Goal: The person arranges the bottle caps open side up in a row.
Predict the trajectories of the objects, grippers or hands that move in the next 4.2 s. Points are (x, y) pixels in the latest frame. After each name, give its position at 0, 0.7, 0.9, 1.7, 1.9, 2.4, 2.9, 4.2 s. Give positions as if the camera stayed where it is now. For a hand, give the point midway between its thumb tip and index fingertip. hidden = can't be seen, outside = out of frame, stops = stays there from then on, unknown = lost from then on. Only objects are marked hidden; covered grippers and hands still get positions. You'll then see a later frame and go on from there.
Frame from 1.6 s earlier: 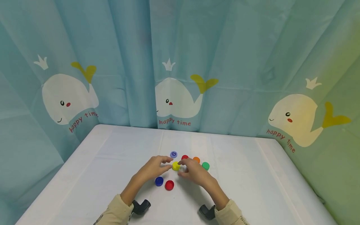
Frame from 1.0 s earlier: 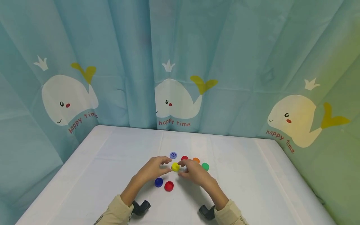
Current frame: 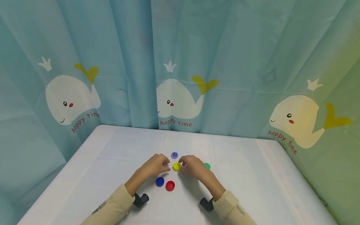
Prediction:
yellow bottle cap: (177, 167) (177, 167) (177, 167) (177, 167) (176, 166) (174, 165) (175, 162) (184, 150)
left hand: (170, 168) (172, 167) (172, 168) (173, 167) (173, 167) (172, 166) (175, 162) (182, 149)
right hand: (179, 168) (178, 168) (177, 168) (177, 169) (176, 169) (174, 168) (176, 165) (184, 152)

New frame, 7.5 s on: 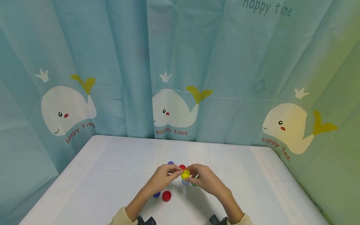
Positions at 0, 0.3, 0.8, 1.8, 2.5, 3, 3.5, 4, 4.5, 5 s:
yellow bottle cap: (186, 174) (185, 176) (184, 179) (182, 190) (182, 194) (182, 193) stops
left hand: (183, 173) (182, 173) (182, 179) (182, 190) (179, 196) (180, 196) (180, 197) (179, 196) (178, 183) (176, 170)
right hand: (185, 176) (186, 179) (186, 184) (184, 194) (184, 197) (185, 195) (184, 196) (182, 196) (183, 187) (184, 175)

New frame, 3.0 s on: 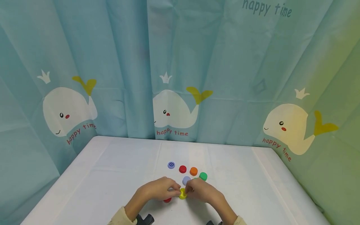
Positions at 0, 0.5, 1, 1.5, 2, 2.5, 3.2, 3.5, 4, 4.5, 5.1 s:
left hand: (180, 196) (180, 197) (180, 197) (179, 183) (177, 171) (170, 169) (164, 156) (166, 156) (167, 160) (168, 163) (168, 166)
right hand: (185, 196) (184, 197) (183, 197) (183, 187) (184, 176) (183, 172) (183, 158) (180, 161) (176, 162) (175, 166) (173, 166)

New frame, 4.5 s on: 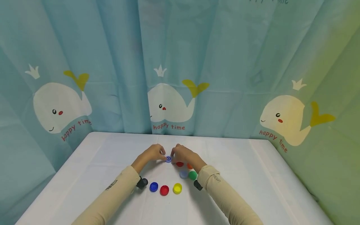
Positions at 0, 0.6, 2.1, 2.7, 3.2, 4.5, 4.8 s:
lavender bottle cap with dark blue logo: (168, 159) (168, 159) (166, 160) (174, 161) (179, 161) (188, 160) (188, 158)
left hand: (165, 158) (165, 161) (166, 162) (173, 161) (178, 163) (188, 164) (187, 163)
right hand: (172, 161) (170, 161) (168, 160) (175, 163) (180, 167) (191, 166) (191, 165)

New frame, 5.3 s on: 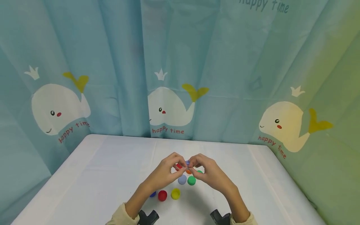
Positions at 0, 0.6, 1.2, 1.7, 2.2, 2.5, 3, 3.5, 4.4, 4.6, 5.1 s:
lavender bottle cap with dark blue logo: (188, 164) (188, 164) (187, 168) (184, 174) (182, 180) (183, 184) (184, 187) (184, 189) (185, 192) stops
left hand: (186, 170) (185, 170) (185, 172) (182, 170) (181, 172) (182, 178) (180, 181) (180, 183) (183, 188) stops
right hand: (190, 171) (191, 171) (187, 173) (187, 179) (186, 184) (187, 188) (184, 190) (184, 191) (185, 195) stops

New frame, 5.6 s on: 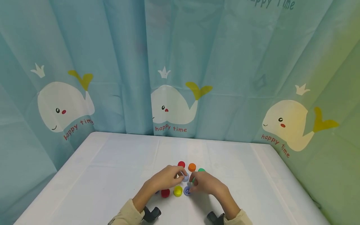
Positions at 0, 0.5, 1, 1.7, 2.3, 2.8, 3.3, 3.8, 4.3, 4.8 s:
red bottle cap: (181, 164) (181, 164) (181, 164) (181, 164) (181, 165) (181, 163) (183, 157) (183, 161) (185, 164) (187, 165)
left hand: (185, 180) (180, 171) (178, 166) (178, 166) (178, 167) (179, 164) (182, 157) (182, 160) (184, 163) (186, 163)
right hand: (190, 188) (192, 179) (186, 168) (185, 166) (184, 168) (183, 166) (185, 160) (184, 164) (187, 166) (188, 165)

